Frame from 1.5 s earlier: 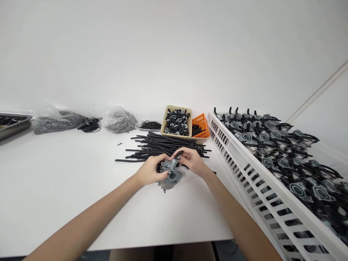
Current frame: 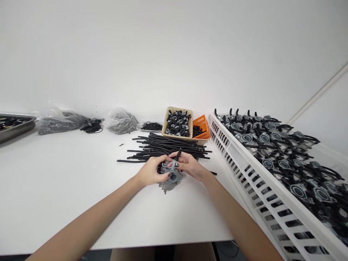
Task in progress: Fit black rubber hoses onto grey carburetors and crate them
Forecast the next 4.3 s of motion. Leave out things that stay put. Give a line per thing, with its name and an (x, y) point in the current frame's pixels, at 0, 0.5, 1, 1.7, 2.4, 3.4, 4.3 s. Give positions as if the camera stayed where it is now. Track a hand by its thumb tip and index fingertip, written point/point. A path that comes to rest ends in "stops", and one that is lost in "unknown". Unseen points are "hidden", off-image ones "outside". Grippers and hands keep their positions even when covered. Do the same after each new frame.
right hand: (175, 165)/(170, 157) (179, 164)/(178, 159) (177, 164)/(175, 161) (179, 163)/(176, 161) (177, 164)/(172, 162) (175, 164)/(172, 163) (173, 160)/(169, 161)

